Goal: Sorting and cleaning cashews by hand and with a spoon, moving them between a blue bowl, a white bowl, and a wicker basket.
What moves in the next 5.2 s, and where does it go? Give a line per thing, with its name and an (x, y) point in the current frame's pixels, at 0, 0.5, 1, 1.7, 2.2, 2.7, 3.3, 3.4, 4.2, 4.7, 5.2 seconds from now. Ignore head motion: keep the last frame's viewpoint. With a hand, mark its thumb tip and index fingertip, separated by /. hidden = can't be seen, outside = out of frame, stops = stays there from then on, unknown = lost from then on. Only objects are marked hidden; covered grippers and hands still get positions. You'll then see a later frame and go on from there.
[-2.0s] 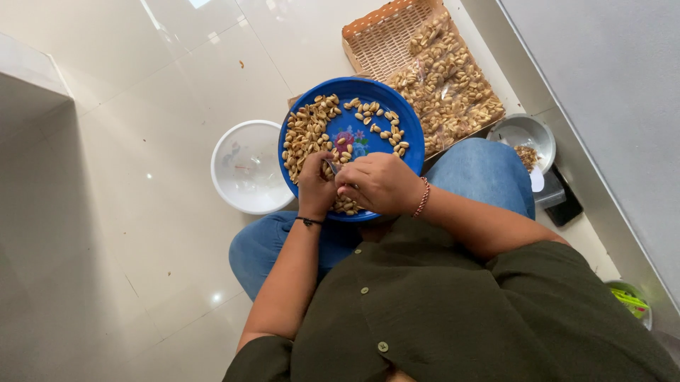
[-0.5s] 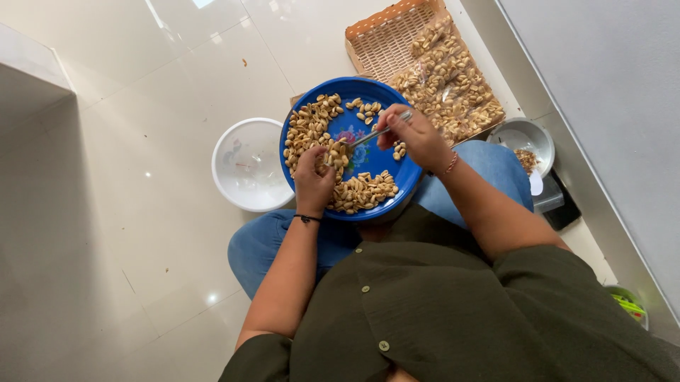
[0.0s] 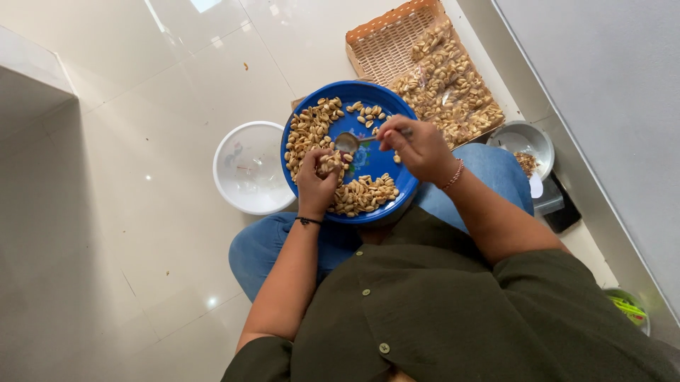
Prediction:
metal spoon: (369, 138) (396, 140) (395, 141) (410, 130) stops
small clear bag of nuts: (328, 163) (328, 162) (338, 166) (340, 161) (343, 165) (344, 160) (350, 152) (349, 148) (343, 163) (347, 162) (346, 157)
left hand: (337, 166)/(327, 151) (336, 164)/(335, 152) (335, 165)/(345, 157) (328, 165)/(340, 165) (344, 171)/(350, 166) (348, 169)/(346, 155) (355, 170)/(338, 144) (359, 174)/(340, 142) (348, 178)/(341, 141) (354, 173)/(351, 155) (354, 172)/(338, 145)
right hand: (386, 131)/(377, 138) (418, 118)/(414, 118) (420, 116)/(420, 110) (349, 165)/(351, 163) (350, 164)/(349, 159) (352, 167)/(350, 150) (359, 155)/(358, 146) (356, 155)/(357, 145) (349, 167)/(349, 158) (353, 170)/(351, 150) (351, 162)/(359, 152)

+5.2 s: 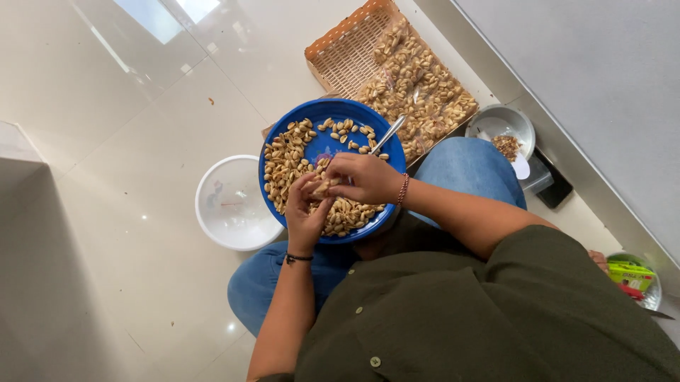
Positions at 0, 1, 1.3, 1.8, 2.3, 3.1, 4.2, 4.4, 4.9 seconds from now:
small clear bag of nuts: (322, 186) (403, 24) (405, 27) (408, 24) hidden hidden hidden hidden hidden
left hand: (334, 197)/(312, 174) (312, 187)/(301, 167) (314, 186)/(304, 167) (316, 189)/(306, 168) stops
right hand: (327, 190)/(333, 179) (378, 44)/(387, 40) (379, 52)/(392, 48) (379, 50)/(398, 50) (372, 70)/(370, 55) (386, 59)/(387, 52) (378, 57)/(383, 53) (372, 58)/(379, 51) (440, 58)/(444, 65)

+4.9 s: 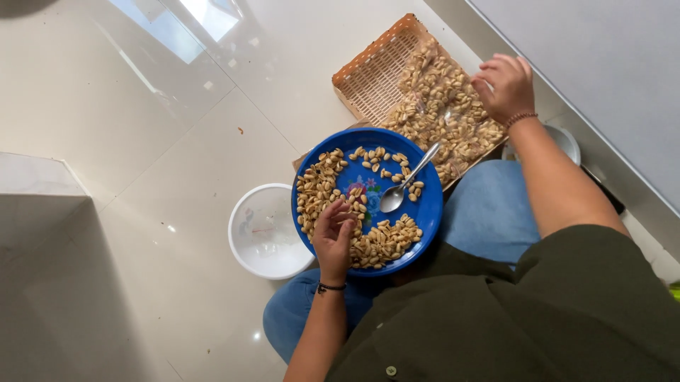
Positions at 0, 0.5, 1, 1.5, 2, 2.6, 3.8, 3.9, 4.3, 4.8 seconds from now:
small clear bag of nuts: hidden hidden hidden hidden (276, 232) (372, 206) (374, 218) stops
left hand: (352, 222)/(341, 201) (255, 224)/(249, 218) (303, 236)/(292, 217) (297, 237)/(283, 222) (271, 230)/(270, 227) (358, 210)/(356, 200) (388, 221)/(383, 224) (392, 224)/(383, 223) (385, 223)/(385, 220) (376, 226)/(377, 227)
right hand: (471, 75)/(473, 81) (469, 107)/(474, 112) (478, 109)/(480, 112) (477, 109)/(478, 110) (482, 94)/(478, 97) (385, 193)/(381, 199) (379, 220)/(381, 212) (380, 218)/(382, 212) (381, 216)/(383, 212) (388, 217)/(384, 213)

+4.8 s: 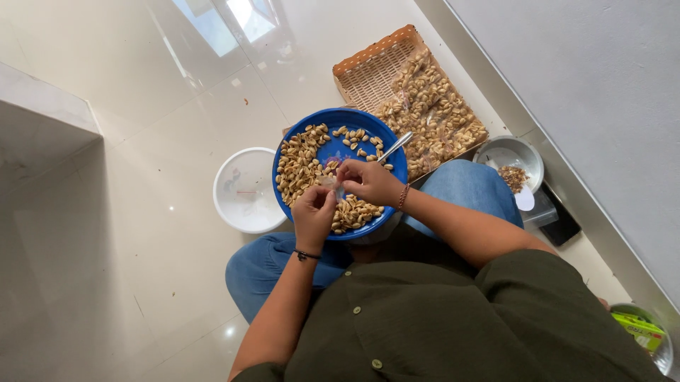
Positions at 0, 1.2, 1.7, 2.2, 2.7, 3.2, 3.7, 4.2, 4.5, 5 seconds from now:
metal spoon: (389, 153) (389, 153) (389, 153) (389, 153) (372, 159) (355, 180) (370, 160) (386, 177) (367, 178) (377, 157)
small clear bag of nuts: (330, 185) (336, 197) (333, 201) (323, 196) (316, 193) (311, 193) (312, 192) (314, 192) (312, 192) (319, 191)
left hand: (333, 192)/(334, 194) (345, 202)/(341, 188) (341, 197)/(337, 187) (332, 192)/(322, 186) (330, 190)/(316, 182) (324, 187)/(311, 181) (327, 188)/(312, 180) stops
right hand: (345, 185)/(342, 181) (344, 193)/(336, 194) (336, 198)/(331, 194) (382, 138)/(378, 126) (395, 136)/(391, 127) (367, 179)/(355, 166) (389, 133)/(385, 154) (395, 145)/(397, 167) (378, 152)/(376, 172) (418, 121)/(400, 144)

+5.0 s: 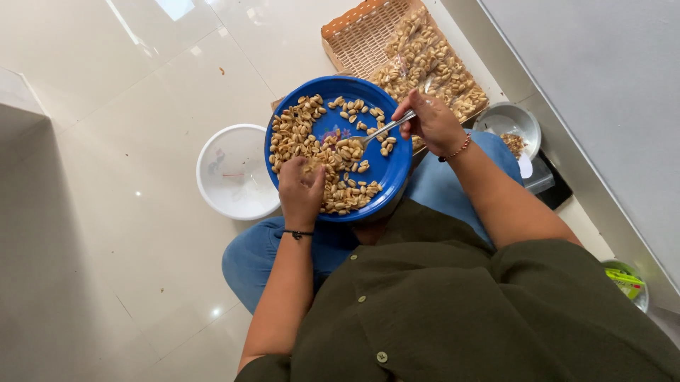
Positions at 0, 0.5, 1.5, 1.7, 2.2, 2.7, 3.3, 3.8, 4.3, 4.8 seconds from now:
metal spoon: (378, 131) (352, 142) (380, 129) (356, 145) (367, 126) (323, 163) (329, 161) (362, 113) (360, 120) (331, 147)
right hand: (414, 88)/(396, 114) (356, 116)/(353, 139) (381, 104)/(382, 123) (367, 123)/(364, 136) (384, 97)/(376, 116) (331, 157)/(335, 161) (341, 160)/(343, 160) (368, 97)/(367, 112) (371, 93)/(367, 110) (345, 141)/(345, 147)

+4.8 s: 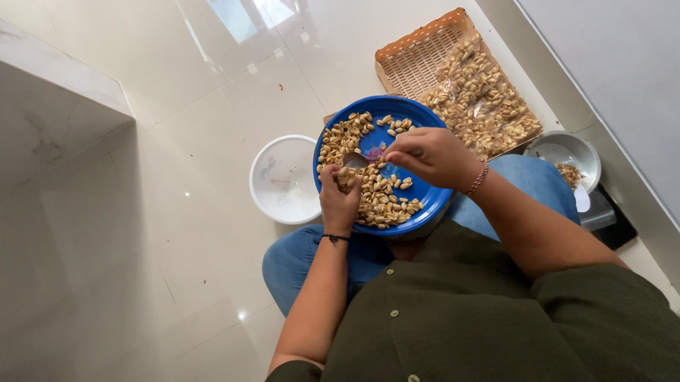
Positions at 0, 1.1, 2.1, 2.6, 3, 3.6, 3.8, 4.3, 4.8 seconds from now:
metal spoon: (376, 160) (432, 158) (446, 155) stops
small clear bag of nuts: (346, 178) (350, 189) (373, 186) (374, 182) (378, 187) (382, 191) (382, 190) (366, 189) (377, 185)
left hand: (361, 179)/(340, 168) (344, 181)/(351, 180) (368, 186)/(373, 179) (365, 183)/(370, 172) (368, 188)/(371, 183) (379, 195)/(377, 188) (376, 194)/(375, 189) (364, 186)/(364, 180) (368, 190)/(367, 184)
right hand: (391, 156)/(389, 161) (469, 144)/(467, 139) (384, 185)/(381, 179) (396, 179)/(386, 169) (390, 179)/(384, 178) (390, 182)/(388, 184) (391, 186)/(389, 185) (399, 180)/(390, 166) (380, 197)/(382, 185)

